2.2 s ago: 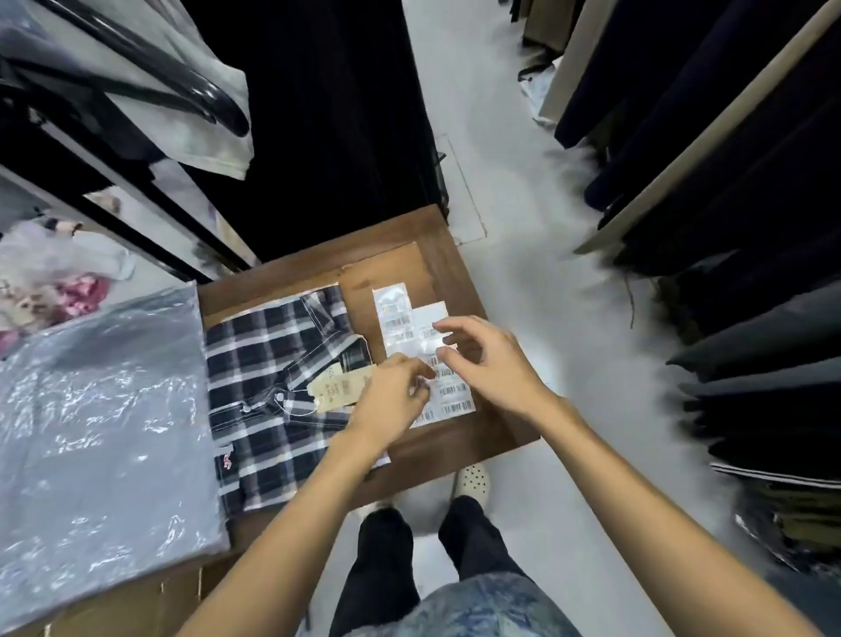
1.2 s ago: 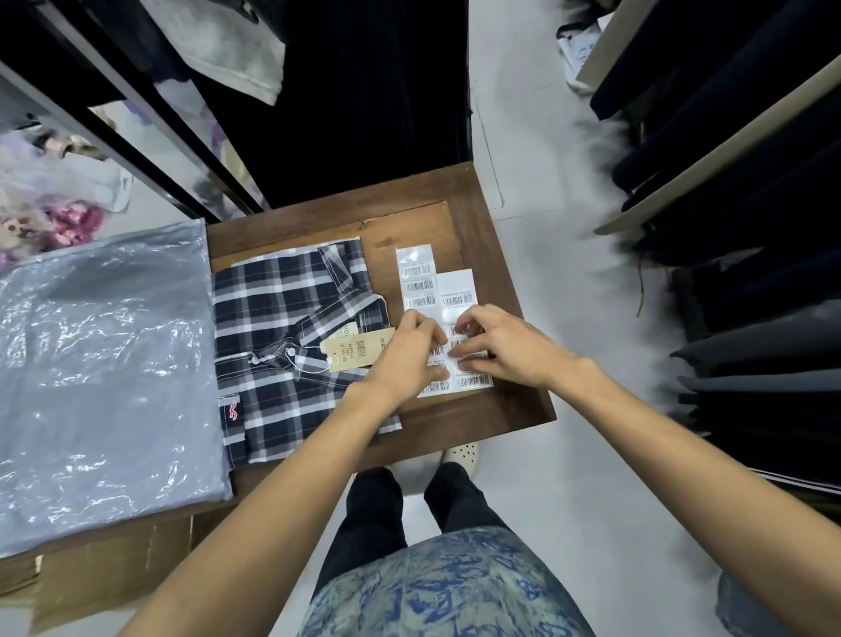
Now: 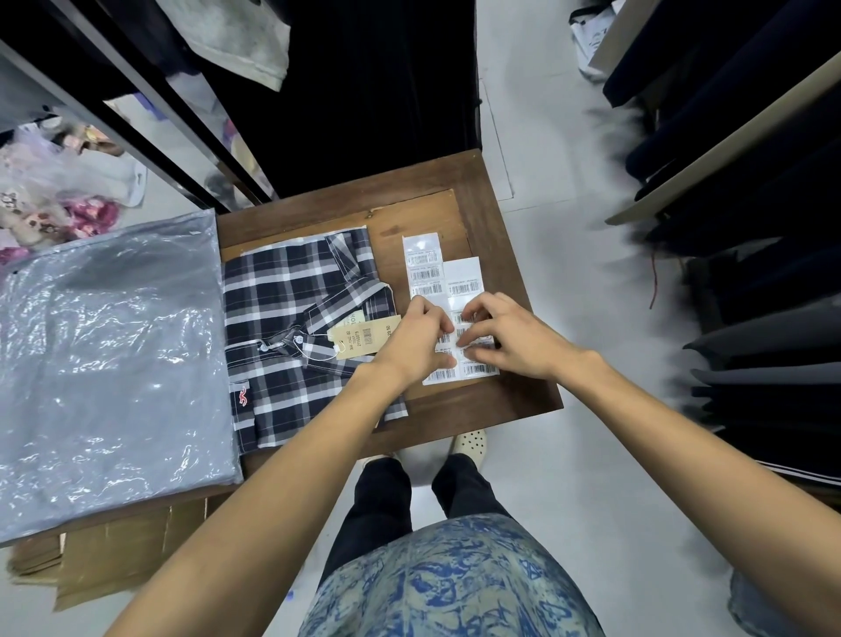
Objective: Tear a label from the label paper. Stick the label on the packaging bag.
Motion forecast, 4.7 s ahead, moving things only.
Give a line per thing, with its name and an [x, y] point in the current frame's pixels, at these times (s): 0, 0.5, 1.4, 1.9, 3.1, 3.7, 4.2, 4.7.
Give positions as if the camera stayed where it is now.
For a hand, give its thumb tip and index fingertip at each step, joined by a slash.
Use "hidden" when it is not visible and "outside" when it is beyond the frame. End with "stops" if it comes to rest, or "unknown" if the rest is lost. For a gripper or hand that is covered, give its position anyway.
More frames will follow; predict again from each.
small white barcode label: hidden hidden [480, 341] [481, 328] [49, 217] outside outside outside
left hand: [453, 363]/[447, 331] [451, 360]/[452, 343] [470, 338]/[472, 351] [464, 324]/[471, 333] [6, 220]/[31, 229] outside outside outside
right hand: [467, 355]/[461, 347] [471, 341]/[469, 344] [480, 366]/[479, 331] [475, 355]/[475, 319] [62, 217]/[55, 197] outside outside [21, 289]/[15, 277]

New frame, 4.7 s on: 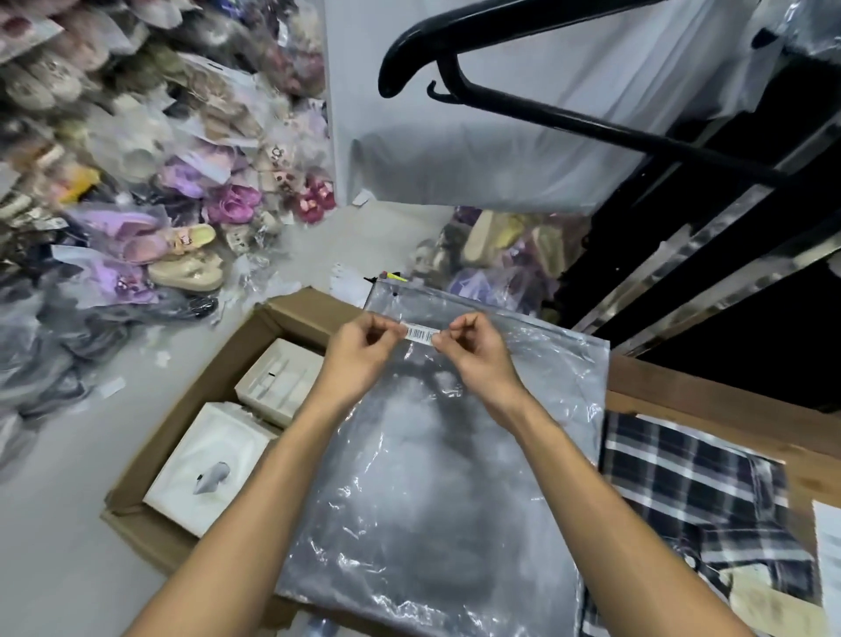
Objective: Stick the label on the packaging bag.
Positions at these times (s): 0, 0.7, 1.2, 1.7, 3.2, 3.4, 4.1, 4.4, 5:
small white barcode label: [419, 335] [418, 370] [404, 308] [399, 318] stops
left hand: [398, 329]/[401, 334] [399, 362]/[403, 367] [386, 298]/[387, 308] [380, 311]/[385, 314] [375, 319]/[379, 328] [378, 316]/[371, 323] [389, 311]/[390, 298] [386, 321]/[386, 297] [386, 322]/[384, 300]
right hand: [438, 339]/[449, 331] [433, 370]/[447, 364] [420, 312]/[440, 303] [414, 319]/[432, 309] [412, 317]/[428, 302] [412, 320]/[426, 309] [416, 321]/[402, 303] [415, 325]/[397, 306] [406, 323]/[403, 305]

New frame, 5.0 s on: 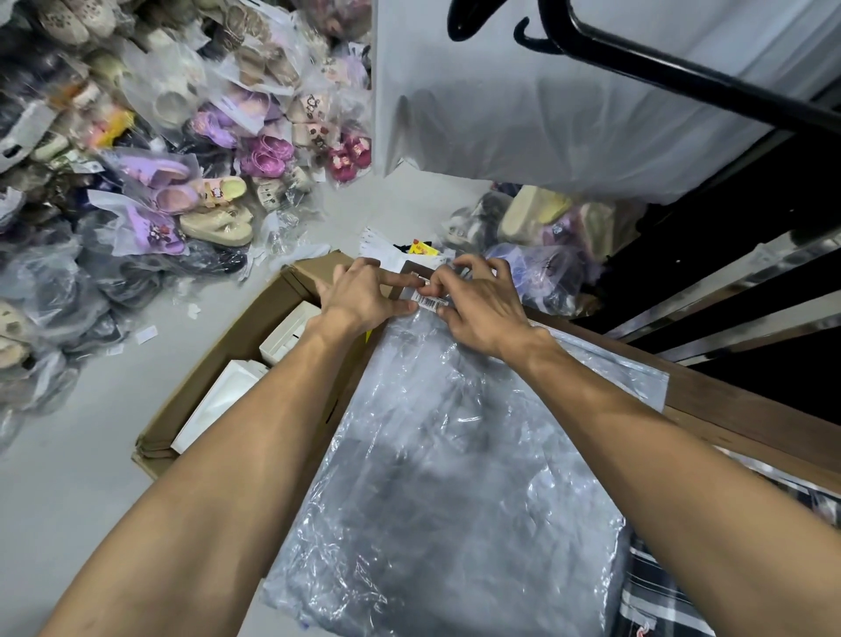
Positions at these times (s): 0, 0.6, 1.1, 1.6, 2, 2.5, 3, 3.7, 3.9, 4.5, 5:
left hand: [418, 304]/[417, 279] [419, 302]/[416, 285] [419, 301]/[417, 286] [421, 302]/[416, 288] [421, 303]/[417, 289] [418, 316]/[421, 284] [417, 315]/[418, 284] [417, 316]/[418, 286] [414, 318]/[416, 287] [442, 321]/[421, 295] [527, 470]/[522, 422]
right hand: [440, 308]/[438, 288] [445, 309]/[452, 292] [448, 310]/[458, 297] [457, 315]/[460, 304] [468, 326]/[455, 314] [457, 332]/[436, 303] [451, 324]/[419, 300] [460, 333]/[443, 310] [466, 332]/[449, 315] [473, 348]/[453, 305] [557, 467]/[559, 427]

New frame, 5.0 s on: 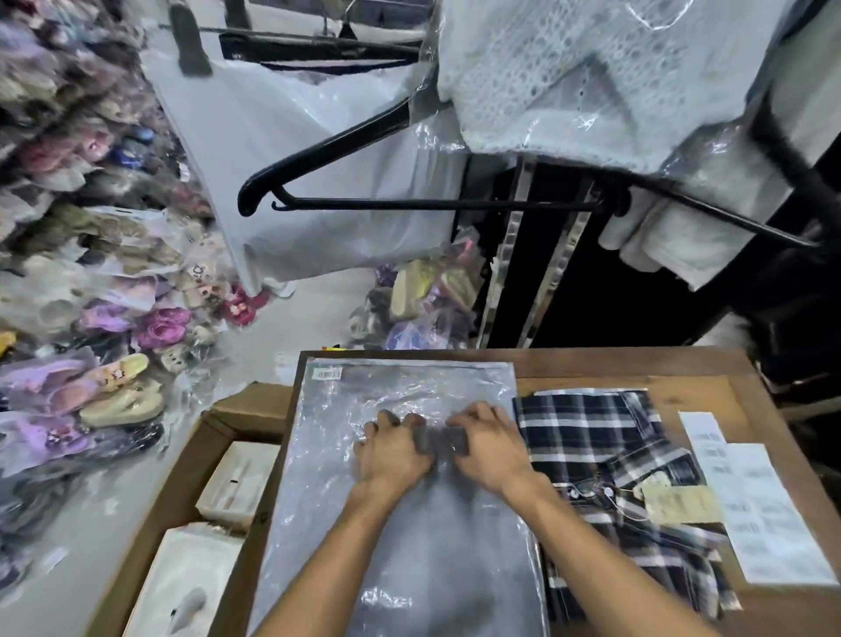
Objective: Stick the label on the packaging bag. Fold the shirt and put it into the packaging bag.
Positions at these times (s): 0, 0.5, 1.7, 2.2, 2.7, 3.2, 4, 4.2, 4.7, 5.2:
translucent grey plastic packaging bag: [401, 506] [395, 490] [361, 478] [366, 471] [370, 487] [371, 511] [367, 505] [367, 505] [367, 509] [369, 499]
folded black and white plaid shirt: [615, 496] [615, 496] [599, 502] [603, 522] [610, 528] [624, 528] [632, 527] [632, 527] [620, 515] [623, 513]
left hand: [434, 461]/[422, 430] [469, 457]/[441, 424] [460, 558]/[471, 463] [386, 606]/[443, 525] [463, 554]/[487, 464] [505, 527]/[488, 501] [510, 506]/[492, 516] [496, 509]/[489, 516] [495, 502]/[489, 515] [504, 447]/[476, 465]
right hand: [457, 450]/[450, 422] [494, 432]/[484, 409] [580, 527]/[575, 461] [579, 549]/[575, 479] [594, 560]/[577, 478] [595, 548]/[575, 477] [552, 588]/[537, 571] [552, 570]/[546, 566] [517, 498]/[514, 488] [513, 498]/[507, 484]

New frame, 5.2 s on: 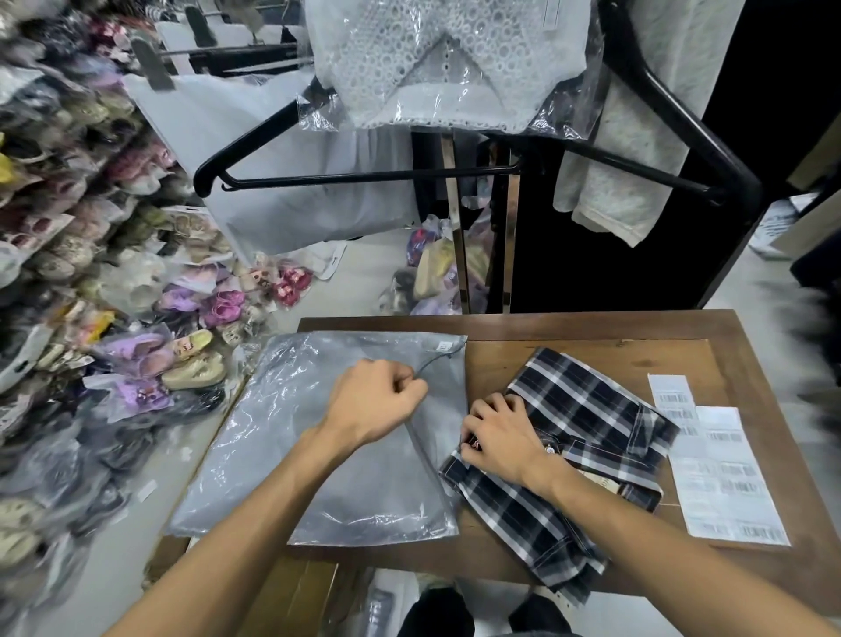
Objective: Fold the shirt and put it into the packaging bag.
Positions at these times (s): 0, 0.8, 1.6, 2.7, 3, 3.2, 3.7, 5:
translucent grey plastic packaging bag: [335, 436] [345, 427] [356, 432] [361, 432] [352, 433] [356, 436] [351, 436] [360, 427]
folded black and white plaid shirt: [562, 462] [562, 462] [543, 452] [549, 425] [538, 428] [536, 432] [514, 440] [482, 445]
left hand: [418, 387]/[394, 400] [412, 395]/[384, 399] [436, 412]/[413, 422] [443, 413]/[431, 428] [442, 410]/[433, 429] [444, 411]/[434, 428] [465, 419]/[457, 439] [466, 424]/[458, 441]
right hand: [459, 442]/[460, 433] [448, 454]/[455, 432] [456, 403]/[453, 405] [470, 406]/[472, 420] [443, 427]/[470, 451] [477, 406]/[496, 410] [516, 410]/[546, 382] [530, 425]/[522, 411]

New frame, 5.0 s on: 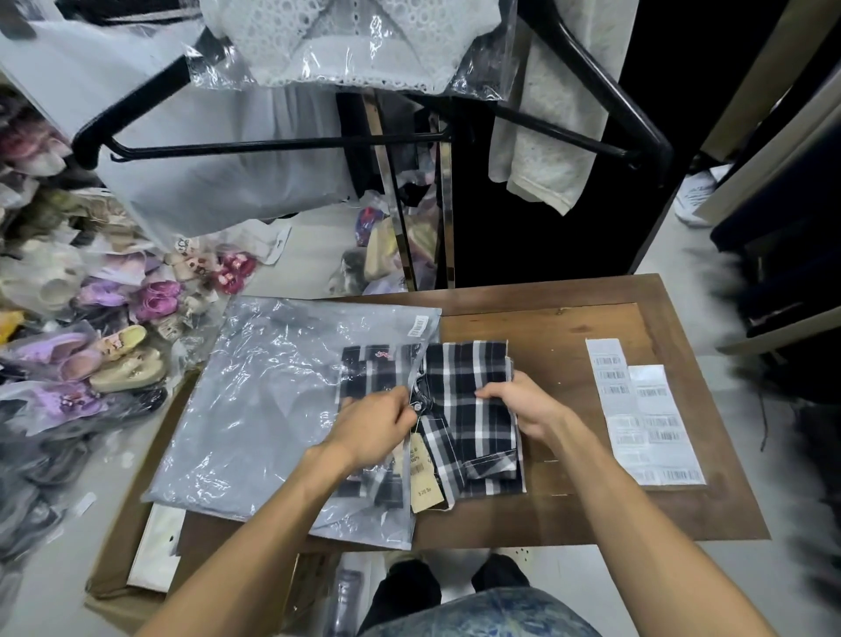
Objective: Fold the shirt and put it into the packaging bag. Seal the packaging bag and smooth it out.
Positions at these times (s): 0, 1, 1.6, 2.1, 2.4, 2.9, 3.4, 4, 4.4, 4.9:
folded black and white plaid shirt: [431, 420] [350, 421] [319, 421] [278, 423] stops
left hand: [411, 401]/[403, 419] [428, 405]/[420, 426] [423, 409]/[414, 428] [423, 408]/[410, 424] [411, 376]/[414, 375] [408, 358]/[405, 323] [417, 324]/[429, 303] [420, 330]/[431, 304] [424, 330]/[436, 308] [429, 331]/[435, 303]
right hand: [476, 396]/[467, 384] [443, 407]/[448, 400] [472, 364]/[419, 394] [423, 353]/[378, 386] [446, 348]/[422, 362] [439, 319]/[437, 334] [442, 301]/[438, 315] [439, 304]/[436, 316] [436, 312]/[435, 323] [434, 332]/[436, 341]

